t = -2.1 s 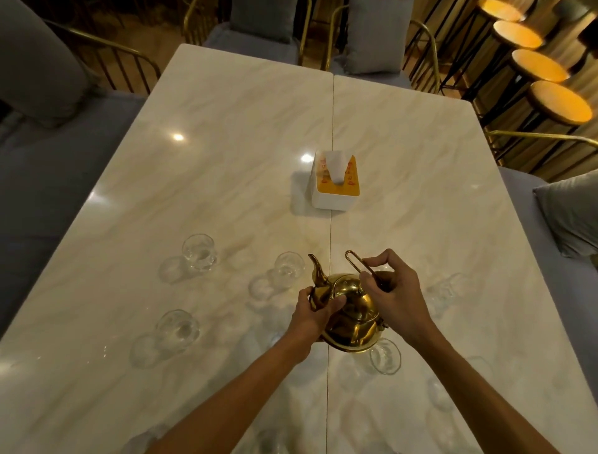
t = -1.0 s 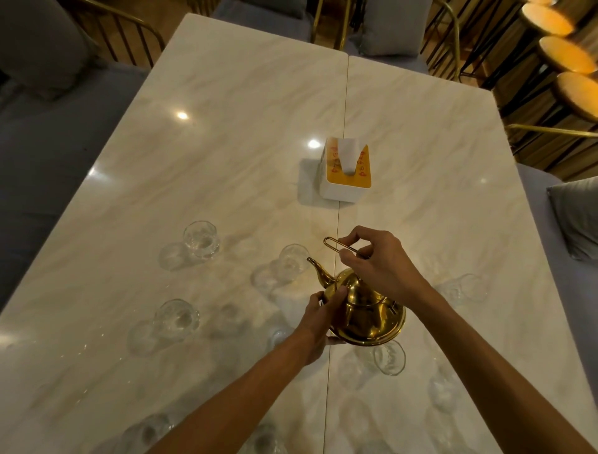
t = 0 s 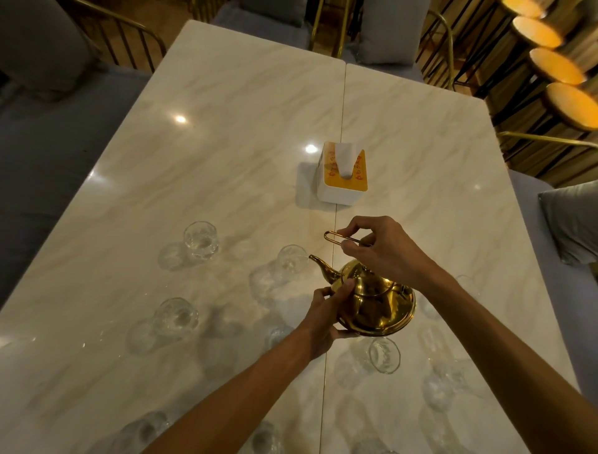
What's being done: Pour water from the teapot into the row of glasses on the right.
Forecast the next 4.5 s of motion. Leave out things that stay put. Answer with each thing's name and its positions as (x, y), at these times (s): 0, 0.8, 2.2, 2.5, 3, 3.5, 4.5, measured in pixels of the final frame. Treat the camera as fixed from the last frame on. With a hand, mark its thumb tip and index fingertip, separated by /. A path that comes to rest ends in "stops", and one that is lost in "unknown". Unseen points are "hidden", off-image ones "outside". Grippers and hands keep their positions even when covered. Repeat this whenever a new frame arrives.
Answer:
gold metal teapot: (374, 299) (376, 298) (357, 307) (371, 320) (413, 449) outside outside
left hand: (354, 284)/(343, 291) (355, 283)/(351, 294) (347, 295)/(322, 286) (362, 303)/(331, 289) (413, 414)/(371, 358) outside outside
right hand: (343, 243)/(340, 237) (339, 243)/(335, 239) (359, 266)/(356, 255) (385, 277)/(380, 265) (475, 417)/(471, 400) outside outside

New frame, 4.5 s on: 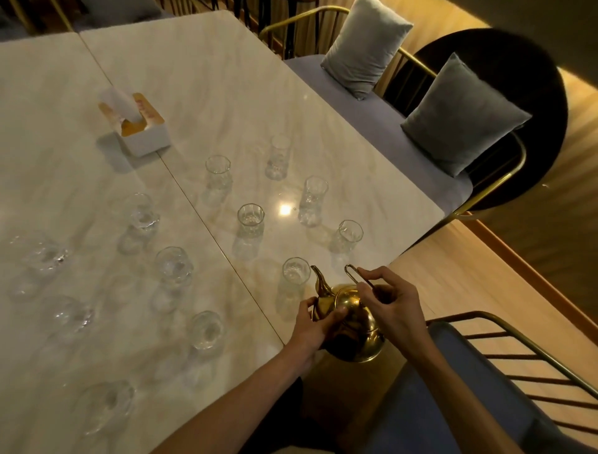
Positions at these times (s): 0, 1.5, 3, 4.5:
gold metal teapot: (351, 323) (366, 310) (373, 307) (354, 283)
left hand: (347, 310)/(323, 298) (352, 299)/(338, 303) (358, 292)/(353, 301) (350, 273)/(324, 265)
right hand: (361, 284)/(358, 274) (337, 257)/(332, 253) (335, 255)/(331, 250) (365, 241)/(361, 231)

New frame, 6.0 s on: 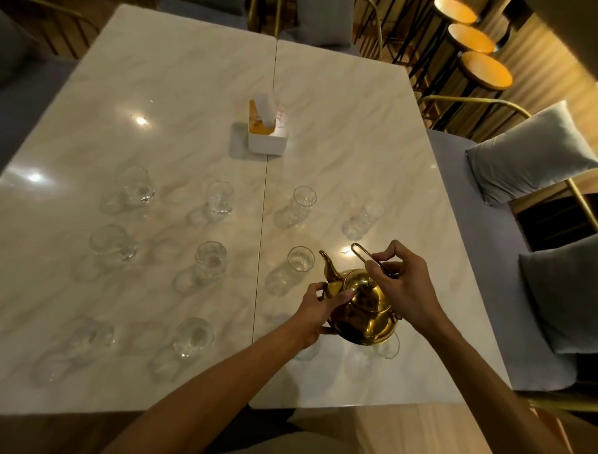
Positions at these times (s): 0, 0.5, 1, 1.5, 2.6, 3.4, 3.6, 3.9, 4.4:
left hand: (353, 291)/(330, 284) (349, 290)/(331, 291) (347, 285)/(334, 292) (346, 286)/(345, 295) (349, 288)/(354, 298) (347, 288)/(352, 299) (348, 289)/(351, 298) (352, 284)/(335, 290) (348, 281)/(328, 276)
right hand: (368, 262)/(378, 265) (349, 253)/(358, 254) (340, 247)/(347, 248) (337, 245)/(344, 245) (337, 247)/(344, 246) (334, 247)/(340, 248) (336, 248)/(341, 248) (345, 251)/(350, 249) (364, 248)/(370, 248)

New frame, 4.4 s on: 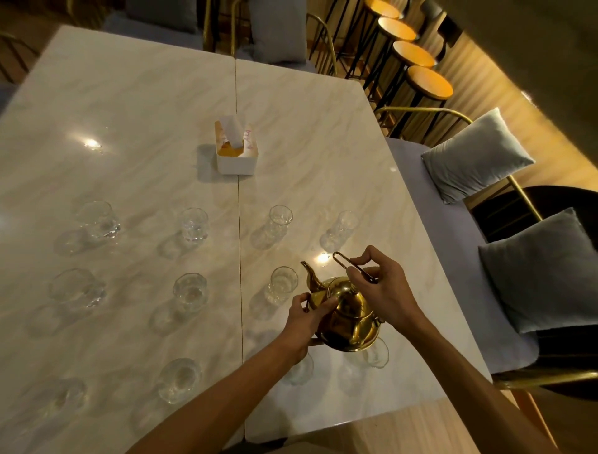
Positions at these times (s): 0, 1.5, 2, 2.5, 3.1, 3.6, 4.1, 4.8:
gold metal teapot: (346, 315) (341, 229) (342, 228) (346, 225) (350, 221) stops
left hand: (335, 299)/(314, 295) (325, 223)/(311, 234) (326, 218)/(316, 236) (331, 213)/(326, 234) (331, 212)/(331, 229) (330, 215)/(333, 225) (329, 215)/(337, 220) (328, 214)/(337, 220)
right hand: (349, 267)/(355, 267) (324, 184)/(324, 183) (318, 185)/(318, 185) (316, 184)/(315, 183) (314, 181)/(312, 181) stops

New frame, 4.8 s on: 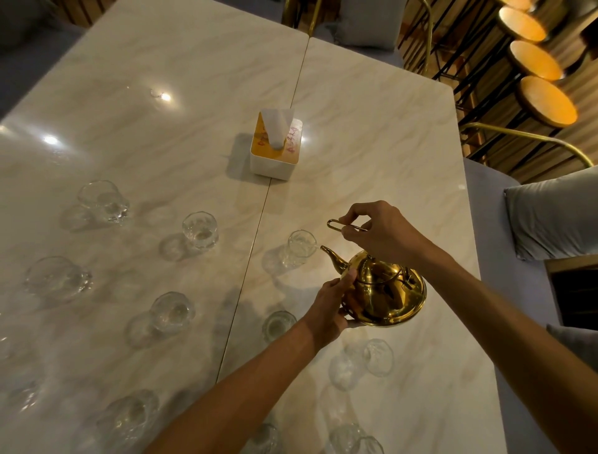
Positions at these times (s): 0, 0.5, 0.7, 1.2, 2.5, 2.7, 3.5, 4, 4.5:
gold metal teapot: (385, 289) (374, 303) (368, 314) (397, 403) outside outside outside outside outside
left hand: (356, 272)/(367, 278) (359, 279)/(341, 280) (357, 289)/(336, 278) (401, 369)/(373, 325) outside outside outside outside outside
right hand: (343, 227)/(341, 224) (365, 243)/(362, 237) (385, 257)/(384, 251) (465, 376)/(466, 370) outside outside outside outside outside

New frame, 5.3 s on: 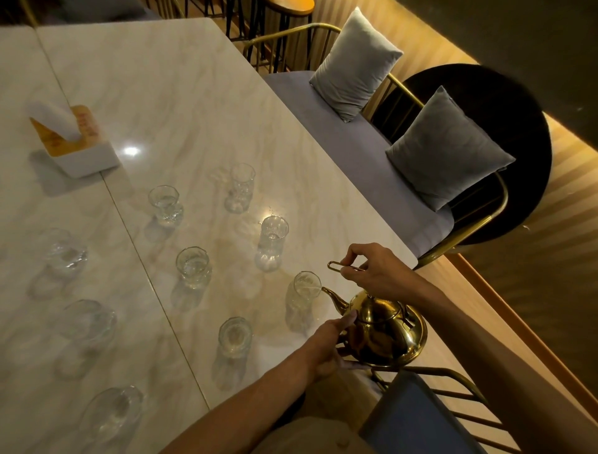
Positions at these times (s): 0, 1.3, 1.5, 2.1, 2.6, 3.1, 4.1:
gold metal teapot: (385, 330) (381, 331) (375, 333) (355, 304) (332, 259) (345, 233) (354, 216)
left hand: (358, 315)/(361, 324) (358, 315)/(358, 324) (361, 314)/(343, 318) (345, 286)/(326, 282) (323, 243)/(302, 244) (329, 225)/(312, 236) (332, 210)/(328, 230)
right hand: (340, 268)/(342, 265) (342, 268)/(345, 266) (353, 274)/(355, 272) (359, 249)/(364, 247) (333, 213)/(338, 206) (325, 195)/(328, 190) (304, 187)/(305, 184)

